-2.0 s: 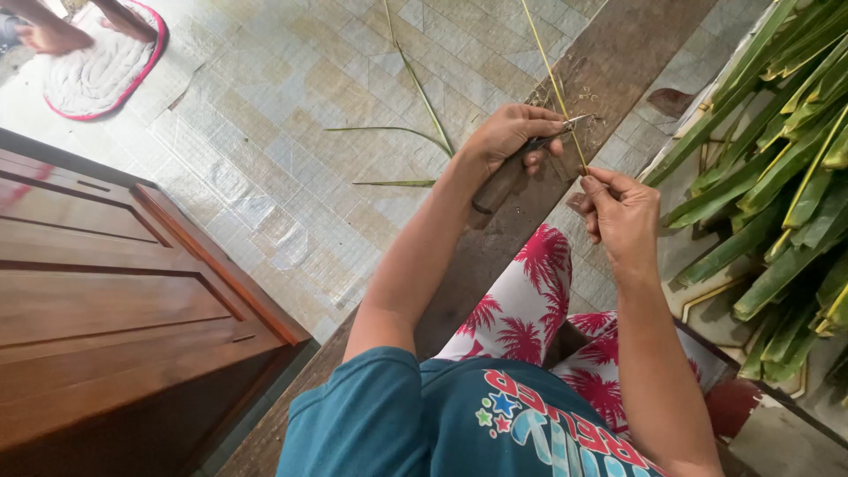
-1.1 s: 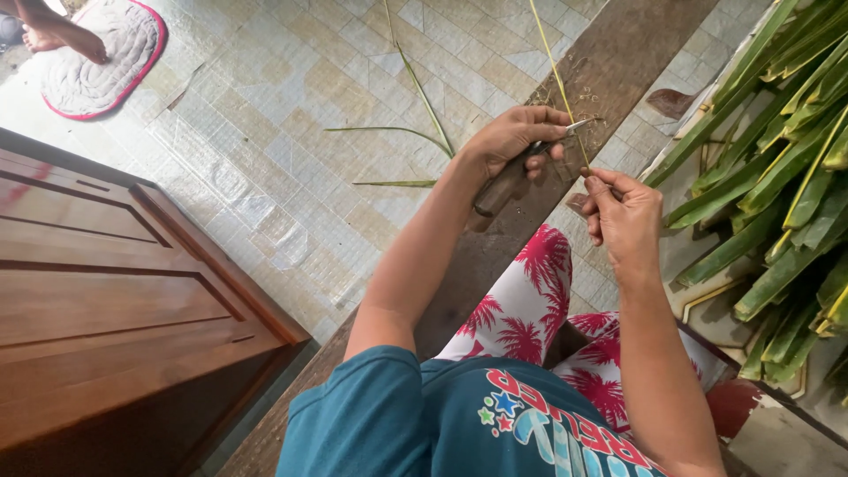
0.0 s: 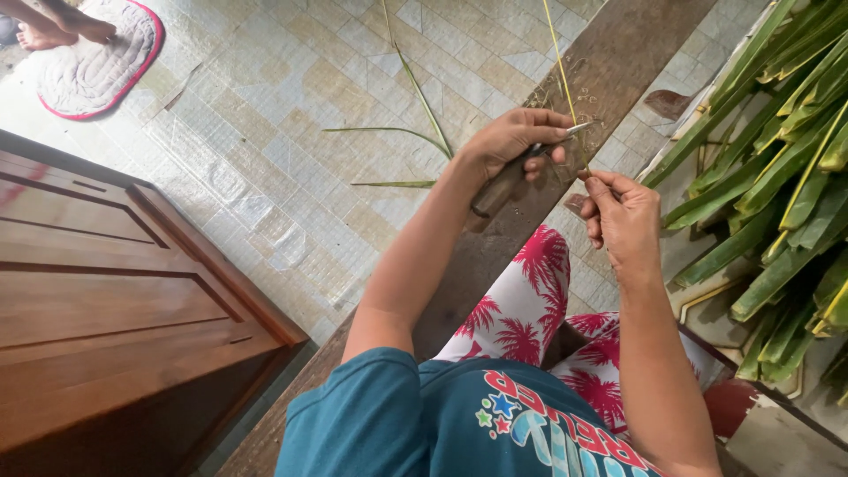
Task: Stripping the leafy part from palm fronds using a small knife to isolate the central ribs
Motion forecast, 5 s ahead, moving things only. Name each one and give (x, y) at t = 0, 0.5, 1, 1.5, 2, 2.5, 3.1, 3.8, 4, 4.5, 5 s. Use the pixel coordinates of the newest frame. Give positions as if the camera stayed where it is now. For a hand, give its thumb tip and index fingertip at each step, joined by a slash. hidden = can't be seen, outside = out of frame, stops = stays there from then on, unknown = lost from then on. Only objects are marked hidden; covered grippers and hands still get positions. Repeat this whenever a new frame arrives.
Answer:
small wooden-handled knife: (522, 160) (504, 135) (521, 159) (509, 135) (519, 152) (494, 125) (513, 151) (503, 137) (523, 161) (510, 143) (508, 140)
thin yellow palm rib: (566, 89) (548, 89) (560, 88) (550, 86) (553, 88) (534, 90) (546, 87) (564, 87) (563, 86) (552, 87) (547, 87)
left hand: (562, 131)/(568, 123) (535, 99)/(540, 92) (558, 131)/(564, 124) (537, 93)/(547, 84) (554, 124)/(559, 119) (516, 83)/(520, 75) (547, 123)/(558, 120) (538, 98)/(550, 89) (561, 131)/(569, 123) (542, 106)/(548, 101) (542, 103)/(546, 103)

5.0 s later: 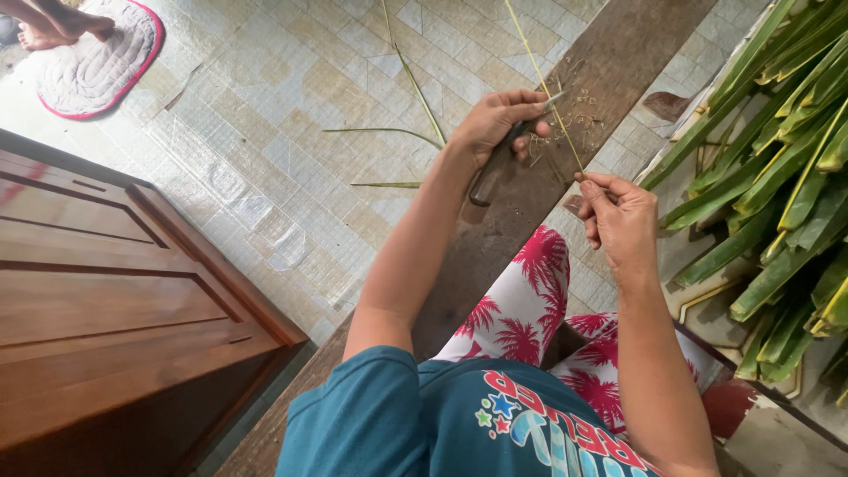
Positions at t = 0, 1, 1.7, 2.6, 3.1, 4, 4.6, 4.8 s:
small wooden-handled knife: (507, 142) (510, 150) (518, 160) (513, 156) stops
thin yellow palm rib: (546, 89) (558, 100) (563, 102) (554, 100) (562, 101) (556, 96) (553, 96) (547, 96)
left hand: (540, 105)/(545, 104) (540, 115)/(550, 100) (553, 127)/(561, 119) (539, 112)/(547, 100) (546, 132)/(558, 120) (546, 128)/(559, 116) (547, 126)/(556, 120) (542, 120)/(550, 112)

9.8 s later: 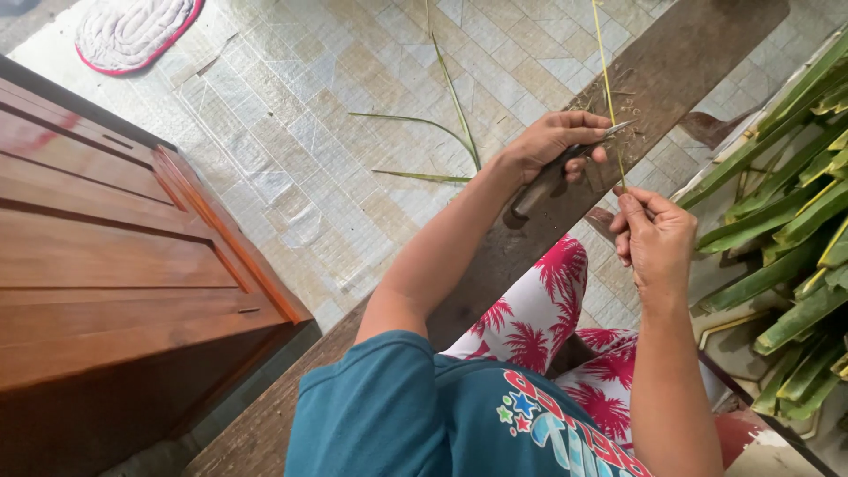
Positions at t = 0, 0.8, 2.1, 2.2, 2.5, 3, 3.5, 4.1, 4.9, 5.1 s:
small wooden-handled knife: (562, 162) (546, 144) (552, 149) (557, 158) (558, 158) (547, 124) (554, 153) (556, 159) (534, 119) (544, 146)
left hand: (598, 134)/(608, 127) (584, 103)/(590, 93) (590, 117)/(598, 110) (598, 129)/(606, 122) (598, 131)/(604, 125) (570, 83)/(578, 67) (594, 121)/(606, 117) (598, 129)/(608, 120) (554, 75)/(562, 62) (583, 112)/(590, 105)

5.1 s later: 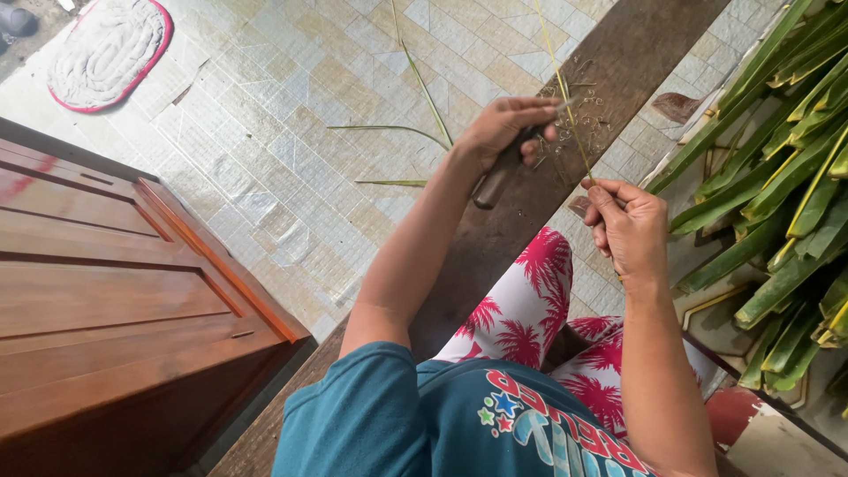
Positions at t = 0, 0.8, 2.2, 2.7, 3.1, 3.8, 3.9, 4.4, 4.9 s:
small wooden-handled knife: (515, 146) (525, 156) (523, 149) (525, 152) (505, 122) (535, 146) (533, 147) (516, 120) (538, 145)
thin yellow palm rib: (564, 95) (555, 91) (562, 94) (562, 98) (547, 98) (575, 91) (572, 86) (562, 88) (586, 86)
left hand: (548, 110)/(557, 101) (560, 123)/(561, 121) (557, 115)/(560, 111) (554, 115)/(556, 111) (517, 74)/(528, 62) (565, 111)/(572, 104) (564, 108)/(570, 102) (543, 74)/(554, 69) (570, 108)/(579, 103)
right hand: (598, 188)/(591, 183) (595, 188)/(592, 180) (594, 187)/(593, 177) (593, 194)/(593, 183) (589, 203)/(588, 189) (602, 179)/(598, 171) (602, 181)/(595, 173) (588, 184)/(583, 173) (603, 173)/(596, 165)

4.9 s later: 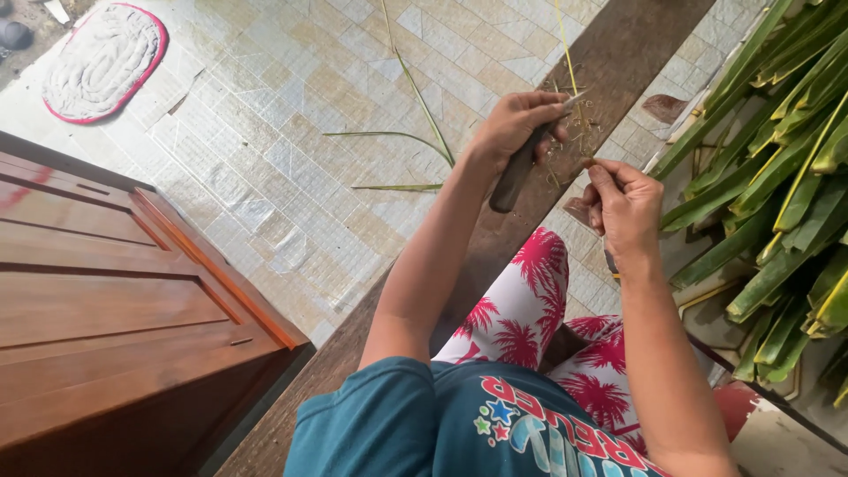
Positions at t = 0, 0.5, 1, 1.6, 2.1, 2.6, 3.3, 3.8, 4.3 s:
small wooden-handled knife: (529, 144) (520, 130) (522, 137) (524, 150) (524, 146) (517, 135) (527, 151) (527, 166) (530, 163)
thin yellow palm rib: (574, 85) (559, 75) (571, 75) (579, 78) (576, 72) (569, 81) (587, 93) (575, 87) (568, 84)
left hand: (559, 107)/(569, 102) (545, 88)/(557, 82) (554, 98)/(567, 88) (561, 118)/(571, 110) (560, 113)/(567, 102) (551, 91)/(565, 79) (562, 108)/(575, 93) (561, 132)/(567, 124) (559, 134)/(566, 124)

